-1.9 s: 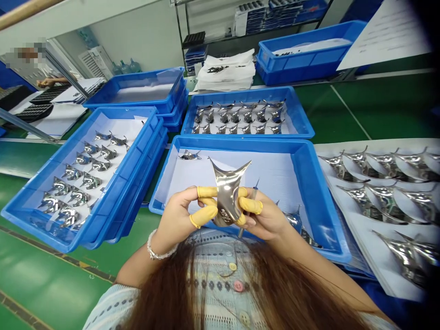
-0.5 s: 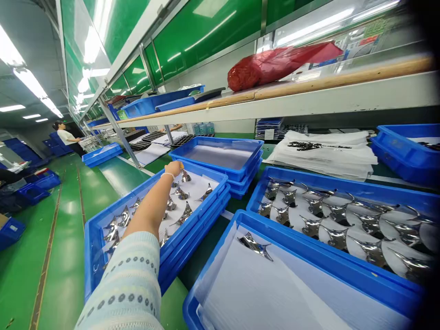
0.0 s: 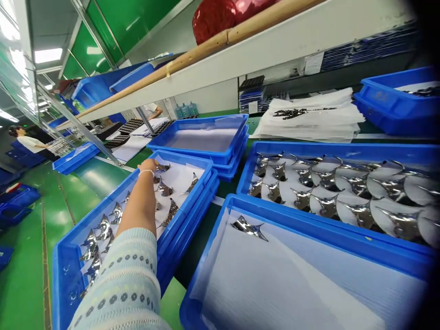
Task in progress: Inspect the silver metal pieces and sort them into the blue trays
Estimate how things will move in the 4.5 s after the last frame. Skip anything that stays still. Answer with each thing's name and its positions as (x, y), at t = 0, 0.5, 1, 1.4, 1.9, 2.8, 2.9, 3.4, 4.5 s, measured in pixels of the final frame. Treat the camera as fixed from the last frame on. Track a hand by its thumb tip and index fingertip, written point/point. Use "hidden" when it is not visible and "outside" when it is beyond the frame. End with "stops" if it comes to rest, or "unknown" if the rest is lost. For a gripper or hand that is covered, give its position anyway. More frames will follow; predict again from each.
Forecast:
silver metal piece: (249, 228) (249, 228) (247, 230) (348, 318) hidden hidden hidden hidden outside
left hand: (159, 166)/(155, 164) (157, 170)/(154, 168) (236, 196)/(245, 188) (280, 306)/(279, 278) unknown

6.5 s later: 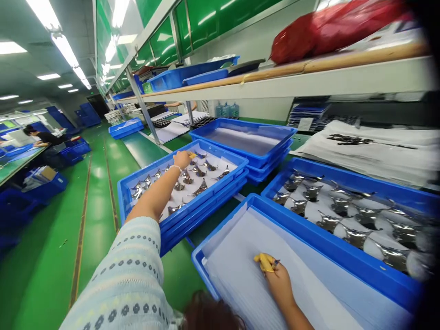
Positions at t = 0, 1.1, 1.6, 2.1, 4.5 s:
nearly empty blue tray: (302, 280) (302, 280) (302, 280) outside (359, 196)
slim metal hand tool: (274, 264) hidden hidden outside hidden
left hand: (193, 161)/(189, 158) (184, 151)/(186, 149) (276, 237)/(284, 234) (256, 293)/(257, 298) (268, 177)/(270, 171)

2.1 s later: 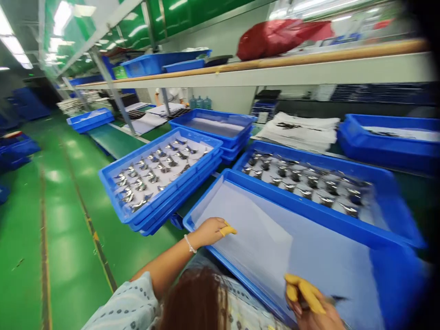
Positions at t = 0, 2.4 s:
nearly empty blue tray: (296, 252) (294, 163)
left hand: (234, 230)/(235, 235) (238, 155)/(239, 150)
right hand: (295, 283)/(287, 283) outside

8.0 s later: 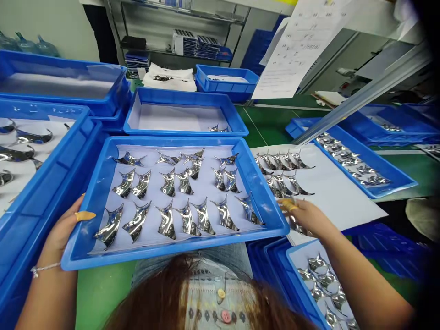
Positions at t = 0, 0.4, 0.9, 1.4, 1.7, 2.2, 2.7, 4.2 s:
silver metal piece: (250, 210) (250, 210) (250, 210) (250, 210) (250, 210) (250, 210) (257, 210) (254, 219)
slim metal hand tool: hidden hidden hidden (241, 191) (240, 188) (237, 187) (237, 197) (302, 227)
left hand: (100, 210)/(99, 193) (101, 206)/(100, 191) (94, 207)/(74, 189) (182, 199)/(183, 189) (211, 211)/(215, 205) (214, 183)/(215, 182) (221, 182)/(219, 176) (251, 252)/(241, 246)
right hand: (286, 202)/(280, 209) (198, 182)/(195, 176) (212, 187)/(207, 180) (249, 195)/(245, 192) (246, 192)/(244, 188) (241, 194)/(244, 191) (240, 200)/(242, 197) (271, 238)/(257, 233)

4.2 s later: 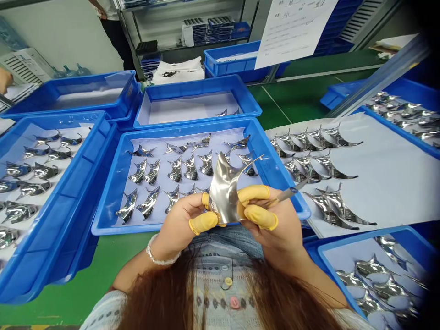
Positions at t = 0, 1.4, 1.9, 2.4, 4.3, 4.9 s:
silver metal piece: (226, 190) (238, 207) (230, 204) (189, 206) (210, 113) (209, 115)
silver metal piece: (233, 197) (233, 197) (233, 197) (233, 197) (233, 197) (233, 185)
slim metal hand tool: (282, 196) (274, 187) (288, 202) hidden (215, 99) (225, 110)
left hand: (219, 219)/(223, 220) (232, 244)/(230, 240) (214, 216)/(219, 221) (186, 200)/(194, 216) (152, 196)/(155, 190) (187, 199)/(191, 189)
right hand: (242, 206)/(238, 207) (240, 213)/(240, 212) (261, 230)/(241, 229) unknown

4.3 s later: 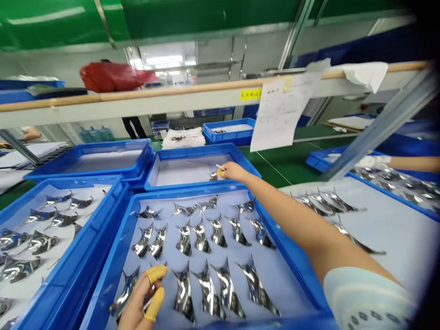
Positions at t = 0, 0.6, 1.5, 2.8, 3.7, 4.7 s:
silver metal piece: (257, 286) (255, 270) (269, 294) outside (185, 310) outside
slim metal hand tool: (221, 168) (235, 185) (315, 287) (303, 301) hidden (252, 296)
left hand: (160, 285)/(162, 271) (205, 295)/(208, 276) (258, 318)/(253, 319) outside (188, 310)/(180, 291) (54, 319)/(59, 315)
right hand: (215, 173)/(220, 181) (242, 255)/(243, 258) (286, 312)/(281, 314) outside unknown

